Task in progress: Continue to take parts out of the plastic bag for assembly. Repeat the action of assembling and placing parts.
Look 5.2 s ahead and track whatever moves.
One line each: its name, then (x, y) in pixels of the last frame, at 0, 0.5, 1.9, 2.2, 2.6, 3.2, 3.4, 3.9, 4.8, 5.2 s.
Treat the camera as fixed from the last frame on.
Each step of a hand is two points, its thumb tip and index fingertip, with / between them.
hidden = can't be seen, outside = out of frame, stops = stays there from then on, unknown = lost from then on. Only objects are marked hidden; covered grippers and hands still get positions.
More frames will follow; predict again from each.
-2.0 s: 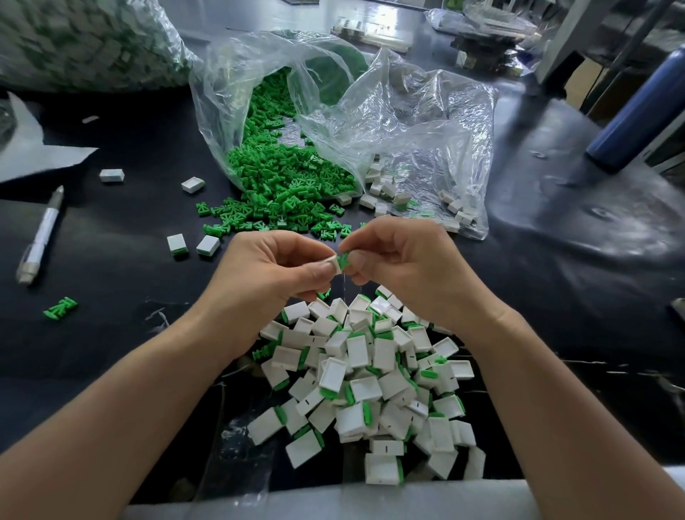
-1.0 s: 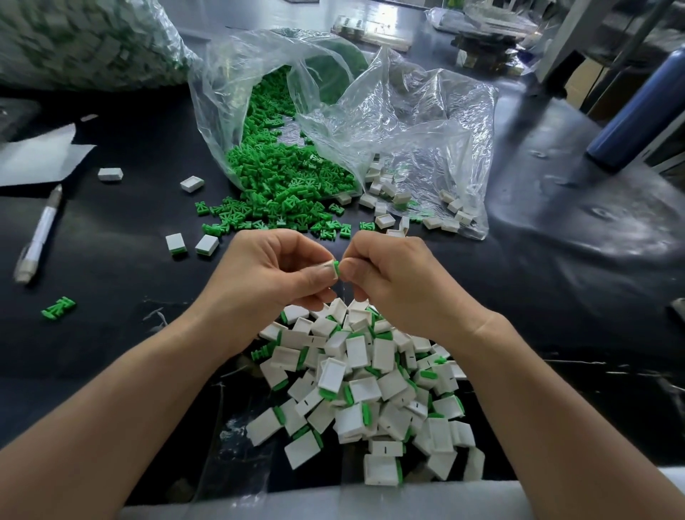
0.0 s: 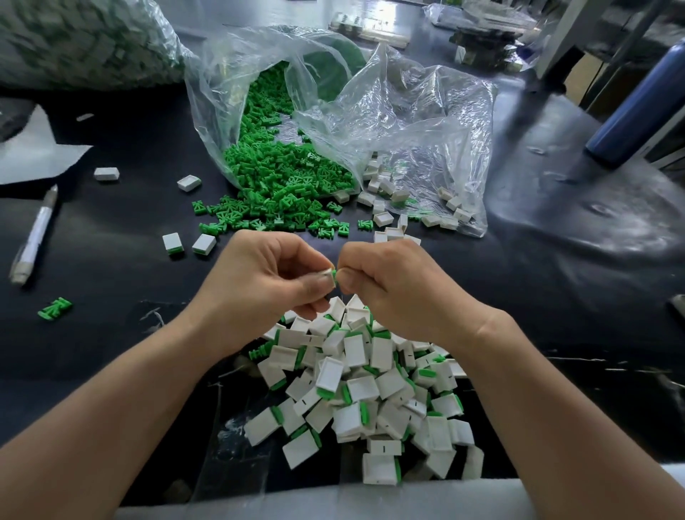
white plastic housing: (326, 276) (336, 252) (337, 259) (333, 265) hidden hidden hidden (331, 270) (338, 261) (325, 255)
green plastic clip: (334, 276) (345, 248) (340, 246) (333, 254) hidden hidden hidden hidden (341, 245) (331, 243)
left hand: (334, 285)/(335, 279) (337, 266)/(346, 254) (344, 262)/(360, 249) (327, 263)/(347, 257) (337, 268)/(358, 253) (330, 269)/(354, 257) (327, 267)/(354, 254) (332, 269)/(358, 262) (336, 257)/(356, 253) (327, 247)/(340, 240)
right hand: (336, 268)/(347, 287) (364, 214)/(332, 269) (333, 224)/(326, 275) (332, 231)/(322, 288) (325, 239)/(288, 252) (320, 237)/(296, 252) (321, 235)/(297, 253) (325, 237)/(288, 261) (347, 209)/(326, 292) (384, 208)/(380, 247)

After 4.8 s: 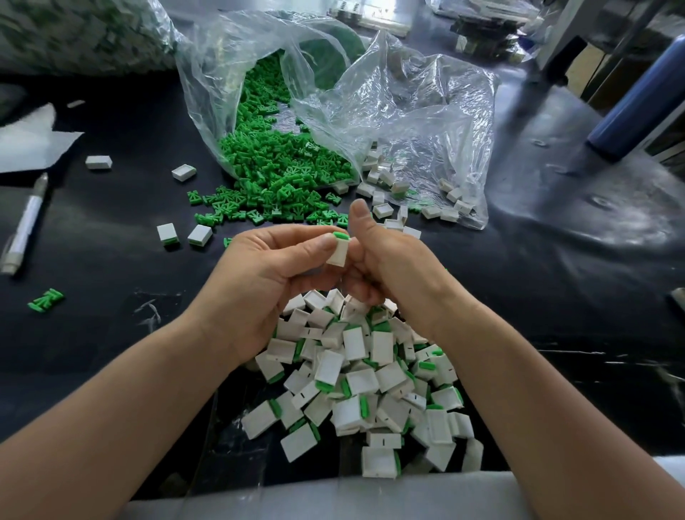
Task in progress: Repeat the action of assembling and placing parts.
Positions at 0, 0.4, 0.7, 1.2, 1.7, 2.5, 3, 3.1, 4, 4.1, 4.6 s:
white plastic housing: (338, 252) (325, 246) (334, 251) (338, 268) (316, 316) (316, 316) hidden hidden hidden hidden hidden
green plastic clip: (341, 236) (331, 233) (338, 238) (342, 255) (330, 318) (330, 318) hidden hidden hidden hidden hidden
white plastic housing: hidden (371, 247) (371, 247) (371, 247) (371, 247) (331, 253) (327, 249) (327, 249) (338, 255) stops
green plastic clip: (341, 220) (341, 220) (341, 220) (341, 220) (341, 220) (341, 220) (344, 230) (345, 232) (350, 249) (349, 248) (344, 252)
left hand: (336, 248)/(356, 244) (326, 237)/(340, 231) (336, 262)/(343, 234) (342, 272)/(341, 235) (350, 248)/(361, 262) (329, 255)/(332, 251) (324, 258)/(335, 252) (323, 257)/(334, 252) (345, 265)/(341, 258) stops
right hand: (347, 199)/(325, 285) (384, 199)/(380, 238) (368, 230)/(359, 224) (334, 245)/(341, 257) (374, 228)/(367, 225) (333, 249)/(338, 237) (329, 213)/(343, 196) (328, 218)/(342, 203) (351, 234)/(345, 241) (350, 234)/(345, 242) (343, 250)/(339, 259)

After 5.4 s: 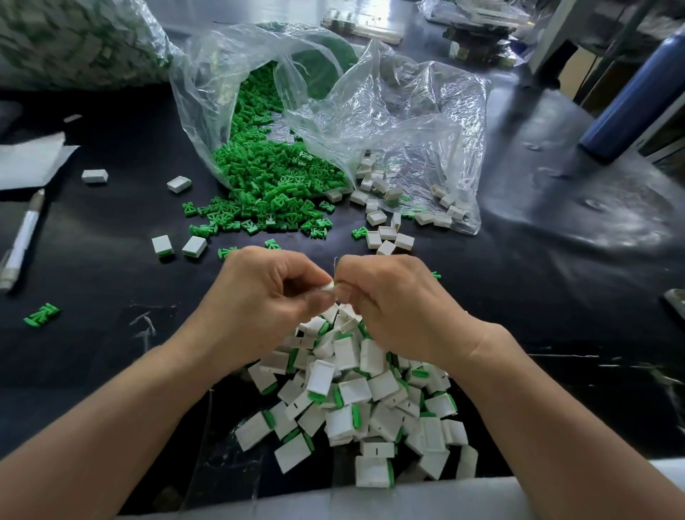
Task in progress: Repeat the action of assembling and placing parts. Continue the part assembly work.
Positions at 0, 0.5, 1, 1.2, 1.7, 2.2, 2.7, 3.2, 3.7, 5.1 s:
white plastic housing: (327, 287) (328, 259) (334, 266) (334, 263) (334, 274) (334, 272) (334, 270) (334, 268) (320, 257) hidden
green plastic clip: (339, 257) (343, 253) (341, 260) (340, 252) (335, 264) (337, 260) (338, 255) (340, 251) (326, 241) hidden
white plastic housing: (374, 240) (374, 240) (374, 240) (374, 240) (374, 240) (374, 240) (374, 240) (374, 240) (374, 240) (322, 261)
left hand: (339, 298)/(347, 292) (335, 271)/(344, 255) (344, 275)/(360, 251) (352, 274)/(355, 249) (334, 272)/(357, 260) (338, 279)/(355, 259) (326, 278)/(349, 272) (334, 261)/(354, 255) (322, 261)/(335, 242) (347, 277)/(349, 240)
right hand: (339, 281)/(345, 297) (361, 221)/(331, 271) (338, 238)/(317, 293) (343, 234)/(322, 287) (330, 239)/(324, 294) (322, 240)/(299, 263) (318, 245)/(293, 259) (358, 212)/(332, 295) (384, 218)/(381, 243) (323, 255)/(322, 265)

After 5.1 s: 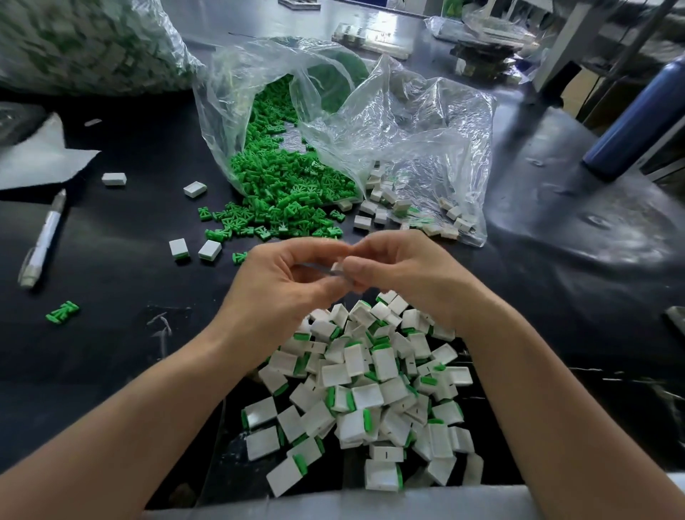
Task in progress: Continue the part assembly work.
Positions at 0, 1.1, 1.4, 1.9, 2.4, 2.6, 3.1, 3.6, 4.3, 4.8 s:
green plastic clip: hidden (374, 268) (377, 262) (345, 256) (343, 263) (340, 264) (339, 265) (347, 258) stops
left hand: (360, 285)/(363, 249) (338, 276)/(342, 262) (338, 274)/(342, 260) (339, 271)/(340, 259) (341, 270)/(342, 259) (342, 272)/(344, 261) (341, 277)/(344, 264) (342, 275)/(345, 262) (346, 272)/(357, 253) (349, 271)/(361, 262)
right hand: (336, 263)/(335, 272) (368, 248)/(363, 240) (362, 260)/(368, 252) (344, 252)/(340, 244) (341, 258)/(341, 272) (338, 256)/(349, 281) (341, 258)/(360, 281) (340, 256)/(354, 276) (349, 231)/(326, 295) (343, 233)/(326, 293)

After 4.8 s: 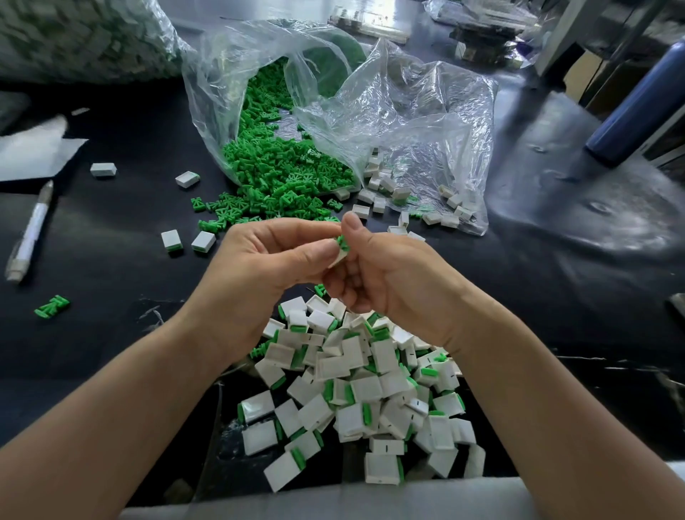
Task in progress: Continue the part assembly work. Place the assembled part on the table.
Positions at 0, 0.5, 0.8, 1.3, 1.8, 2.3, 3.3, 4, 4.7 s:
white plastic housing: (397, 231) (397, 231) (397, 231) (397, 231) (397, 231) (397, 231) (397, 231) (389, 227) (316, 259)
left hand: (346, 260)/(359, 251) (340, 262)/(357, 249) (334, 261)/(357, 247) (328, 259)/(354, 247) (342, 268)/(351, 252) (329, 254)/(359, 248) (322, 222)/(330, 273) (316, 222)/(326, 244) (332, 269)/(330, 259)
right hand: (340, 221)/(323, 283) (328, 226)/(316, 292) (325, 233)/(312, 274) (319, 234)/(297, 253) (319, 237)/(294, 253) (323, 223)/(291, 262) (409, 218)/(409, 232) (383, 221)/(380, 214) (357, 225)/(349, 222)

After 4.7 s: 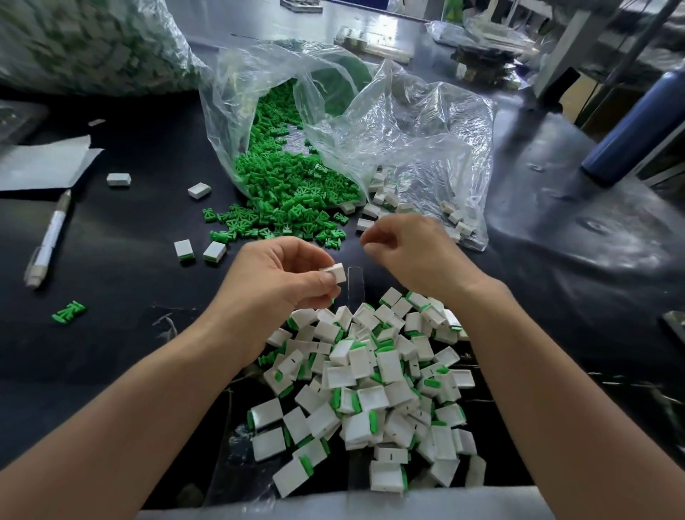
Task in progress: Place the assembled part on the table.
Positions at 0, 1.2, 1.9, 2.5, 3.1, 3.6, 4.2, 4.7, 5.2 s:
white plastic housing: (334, 274) (342, 278) (352, 277) (357, 276) (359, 283) (361, 298) (371, 292) (379, 274) (379, 278)
green plastic clip: hidden (362, 262) (351, 269) (349, 269) (352, 279) (354, 295) (352, 288) (366, 267) (365, 272)
left hand: (339, 281)/(338, 272) (342, 286)/(350, 272) (354, 284)/(361, 274) (354, 281)/(366, 269) (356, 290)/(360, 283) (349, 308)/(357, 303) (363, 302)/(363, 292) (358, 285)/(364, 272) (362, 292)/(379, 277)
right hand: (363, 239)/(355, 236) (355, 266)/(361, 265) (353, 269)/(344, 267) (346, 271)/(353, 290) (353, 273)/(364, 300) (353, 291)/(377, 304) (349, 284)/(367, 300) (377, 247)/(366, 289) (369, 251)/(330, 302)

